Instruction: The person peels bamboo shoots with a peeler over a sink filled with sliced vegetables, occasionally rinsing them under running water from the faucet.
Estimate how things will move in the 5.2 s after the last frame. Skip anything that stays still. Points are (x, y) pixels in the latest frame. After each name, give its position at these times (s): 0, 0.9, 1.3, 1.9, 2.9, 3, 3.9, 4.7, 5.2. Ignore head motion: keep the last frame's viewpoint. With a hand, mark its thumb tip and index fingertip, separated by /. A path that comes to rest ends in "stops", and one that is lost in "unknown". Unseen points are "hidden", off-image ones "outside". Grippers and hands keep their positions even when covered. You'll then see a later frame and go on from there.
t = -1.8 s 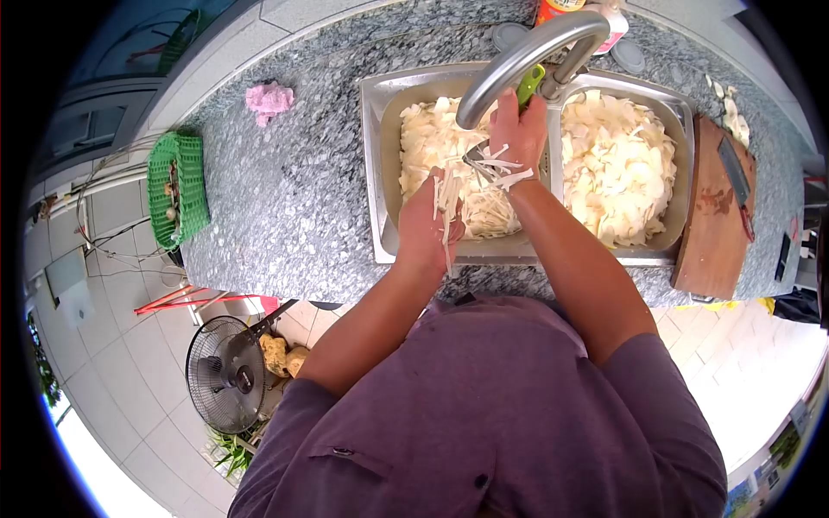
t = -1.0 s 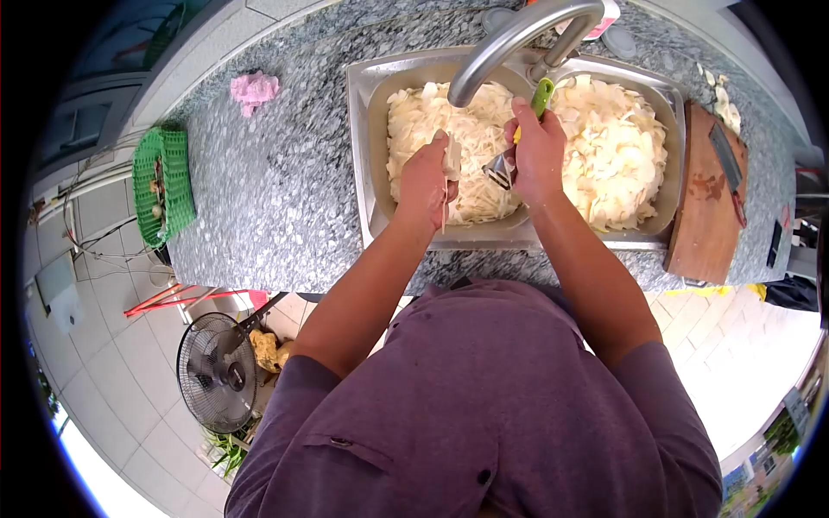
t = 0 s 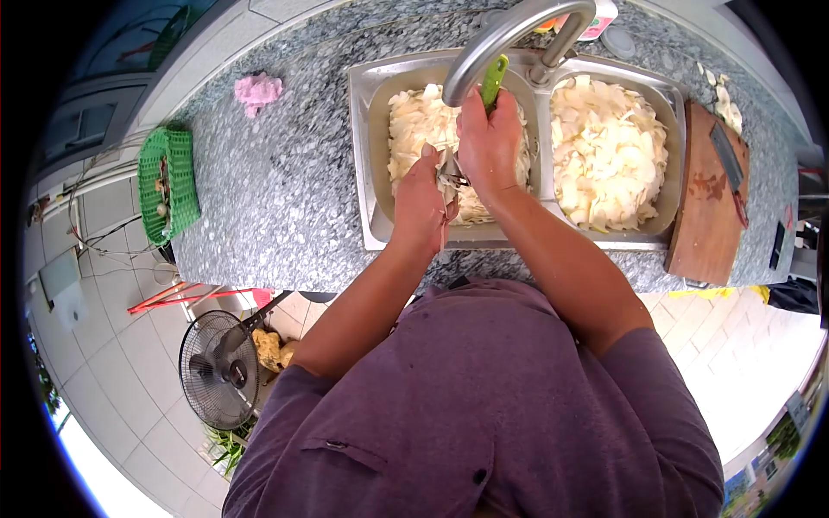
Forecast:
green-handled peeler: (478, 122) (469, 122) (498, 98) (478, 121) (487, 99) (486, 105) (461, 140) (457, 143) (448, 119)
bamboo shoot piece: (446, 175) (438, 185) (435, 183) (438, 179) (440, 179) (435, 177) (434, 172) (435, 178) (426, 184)
left hand: (433, 150)/(448, 166) (422, 157)/(438, 170) (418, 160)/(434, 171) (421, 156)/(436, 171) (424, 160)/(439, 170) (420, 159)/(437, 166) (416, 158)/(435, 156) (423, 167)/(434, 153) (408, 175)/(423, 164)
right hand: (471, 91)/(471, 102) (460, 95)/(468, 102) (489, 73)/(492, 86) (472, 95)/(473, 107) (483, 75)/(495, 83) (477, 77)/(484, 89) (451, 104)/(452, 119) (446, 108)/(450, 122) (439, 93)/(446, 102)

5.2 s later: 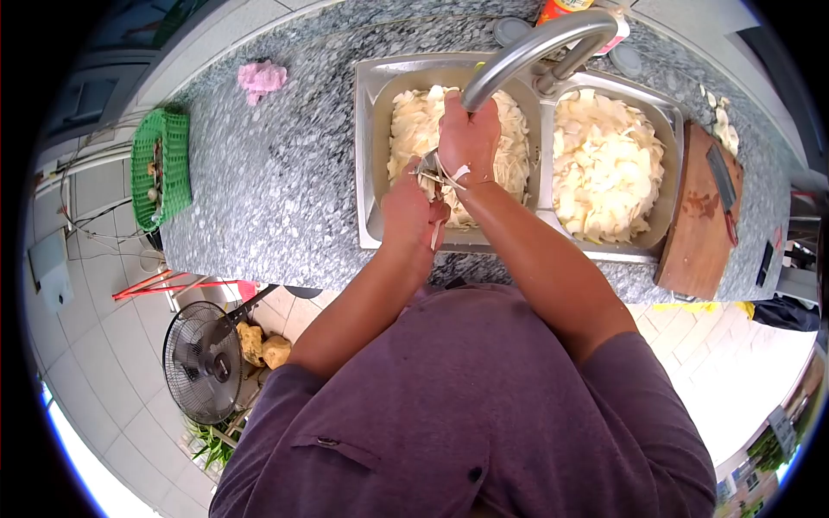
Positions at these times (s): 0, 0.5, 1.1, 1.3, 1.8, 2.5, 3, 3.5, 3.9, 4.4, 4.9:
green-handled peeler: (457, 122) (462, 141) (457, 129) (454, 128) (468, 118) (593, 73) (569, 151) (500, 145) (419, 106) (495, 119) (501, 138)
bamboo shoot piece: (430, 185) (428, 178) (432, 189) (427, 189) (414, 195) (428, 172) (378, 197) (377, 200) (386, 188) hidden hidden
left hand: (413, 175)/(428, 165) (412, 162)/(434, 165) (417, 173)/(433, 168) (415, 172)/(428, 169) (401, 177)/(414, 192) (418, 150)/(433, 165) (370, 181)/(382, 188) (364, 183)/(378, 190) (371, 172)/(386, 179) (466, 100)/(471, 110) (473, 103)/(472, 106)
right hand: (452, 95)/(456, 105) (457, 103)/(457, 117) (450, 104)/(455, 116) (449, 103)/(454, 116) (460, 113)/(480, 112) (580, 53)/(596, 63) (552, 134)/(565, 138) (483, 148)/(492, 143) (423, 112)/(426, 104) (475, 100)/(477, 113) (474, 114)/(476, 120)

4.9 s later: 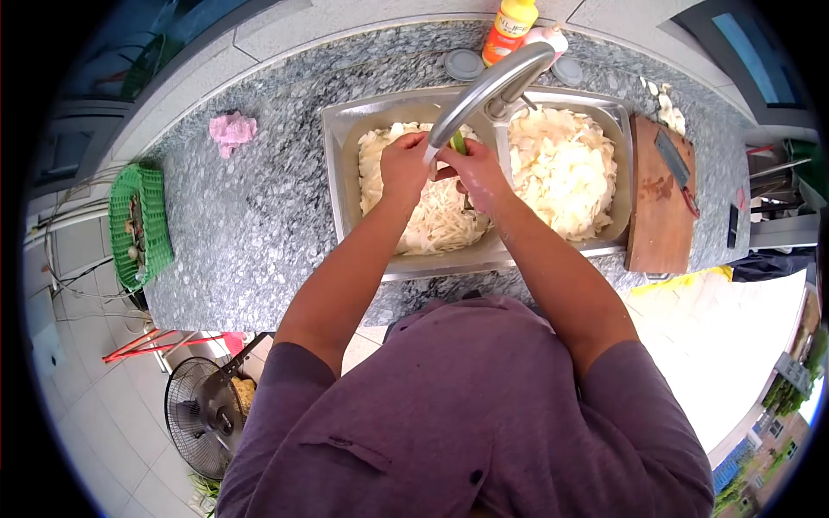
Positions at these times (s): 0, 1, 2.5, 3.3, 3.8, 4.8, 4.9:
green-handled peeler: (464, 166) (466, 167) hidden (464, 185) (378, 227) (377, 211) (374, 211)
bamboo shoot piece: hidden (436, 181) (398, 209) (400, 229) (383, 266) (379, 292) (382, 289)
left hand: (434, 137)/(433, 140) (430, 167)/(436, 173) (378, 208)/(399, 193) (378, 225)/(402, 218) (367, 261)/(387, 235) (352, 281)/(378, 270) (357, 280)/(382, 266)
right hand: (437, 147)/(439, 153) (441, 164)/(443, 159) (524, 74)/(523, 84) (456, 177)/(452, 176) (361, 192)/(371, 211) (356, 186)/(367, 197) (352, 195)/(362, 200)

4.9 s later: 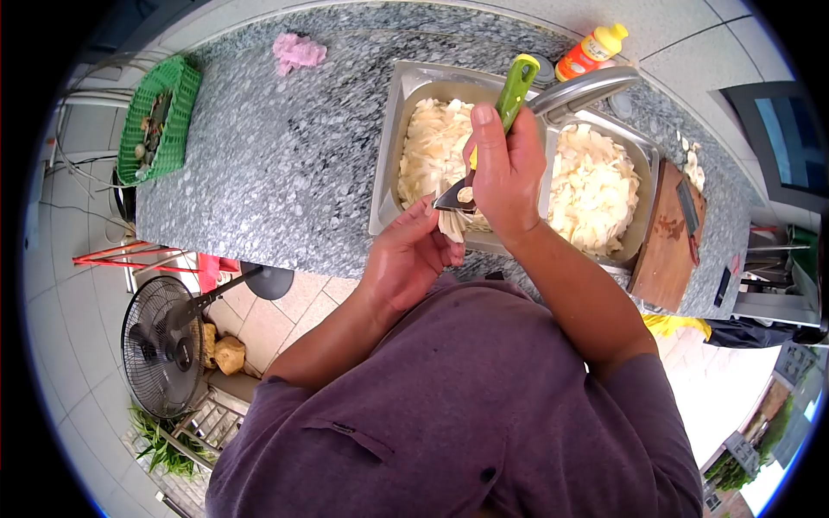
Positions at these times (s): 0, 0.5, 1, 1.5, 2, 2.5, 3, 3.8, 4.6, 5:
green-handled peeler: (491, 135) (493, 134) (537, 133) (529, 147) (483, 187) (478, 195) (463, 205) (457, 200) (489, 228) (479, 201)
bamboo shoot piece: (449, 221) (441, 221) (443, 204) (448, 193) (436, 180) (445, 186) (435, 205) (387, 212) (354, 213) (354, 213)
left hand: (429, 204)/(454, 200) (422, 203)/(444, 209) (424, 194)/(446, 200) (436, 184)/(450, 186) (433, 185)/(439, 179) (448, 198)/(442, 182) (435, 218)/(434, 201) (383, 214)/(388, 207) (418, 189)/(419, 181) (416, 166)/(419, 169)
right hand: (483, 110)/(477, 123) (485, 109)/(487, 118) (553, 106)/(542, 114) (529, 122)/(524, 130) (452, 194)/(473, 184) (458, 197)/(471, 196) (446, 206)/(453, 211) (434, 208)/(447, 204) (477, 235)/(484, 227) (461, 203)/(470, 200)

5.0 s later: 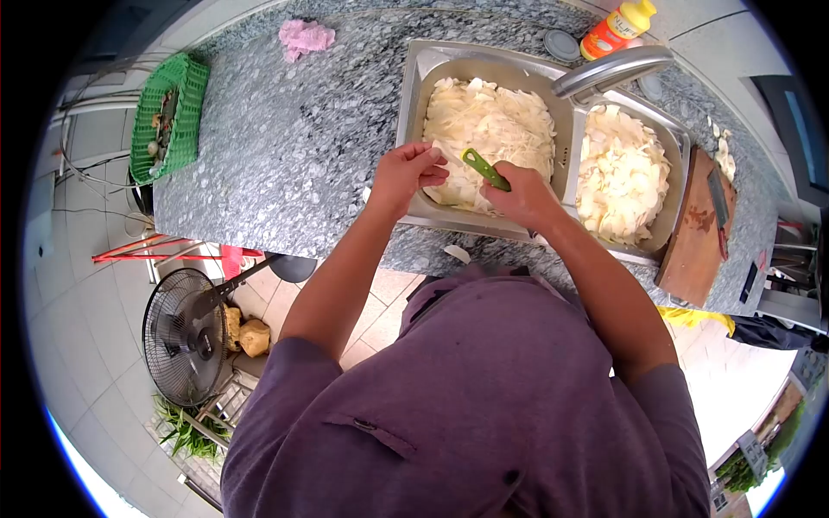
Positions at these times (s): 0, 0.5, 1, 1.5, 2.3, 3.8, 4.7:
green-handled peeler: (503, 188) (501, 175) (510, 193) (693, 191) (554, 202) (514, 105) (511, 105)
small bamboo shoot wedge: (457, 253) (457, 253) (457, 253) (457, 253) hidden (463, 201) (465, 191)
thin bamboo shoot slice: (444, 154) (449, 166) (467, 185) hidden hidden hidden hidden
left hand: (434, 151)/(439, 154) (434, 168)/(443, 167) (462, 178)/(465, 190) (452, 242)/(452, 227) (454, 253)/(457, 241) (450, 201)/(459, 197) (453, 190)/(461, 186)
right hand: (484, 190)/(493, 186) (468, 178)/(473, 177) (479, 189)/(480, 190) (683, 171)/(677, 177) (535, 198)/(547, 208) (510, 76)/(514, 92) (509, 76)/(508, 95)

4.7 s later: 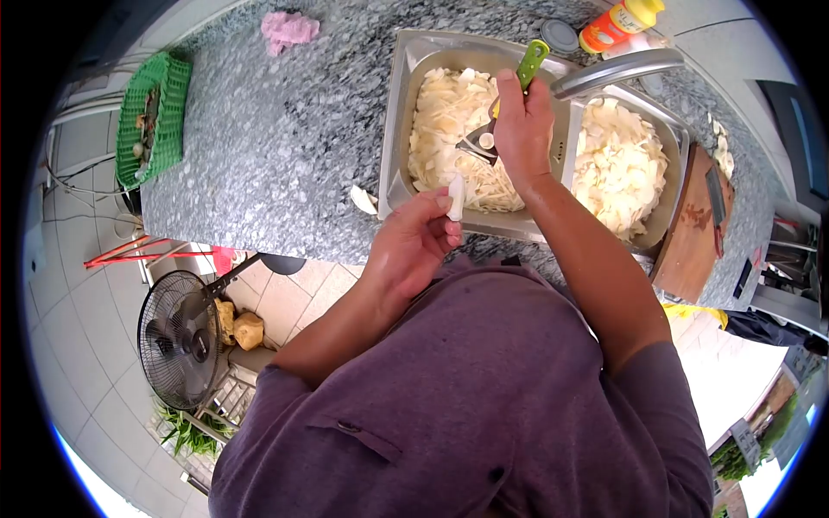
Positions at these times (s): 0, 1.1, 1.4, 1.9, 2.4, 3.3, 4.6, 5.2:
green-handled peeler: (506, 104) (483, 135) (504, 110) (495, 135) (512, 114) (502, 143) stops
right hand: (504, 73)/(503, 93) (480, 102)/(474, 124) (502, 83)/(500, 101) (493, 104)/(485, 126) (512, 83)/(509, 106) (502, 110)/(494, 130) (498, 110)/(491, 134) (503, 113)/(496, 137)

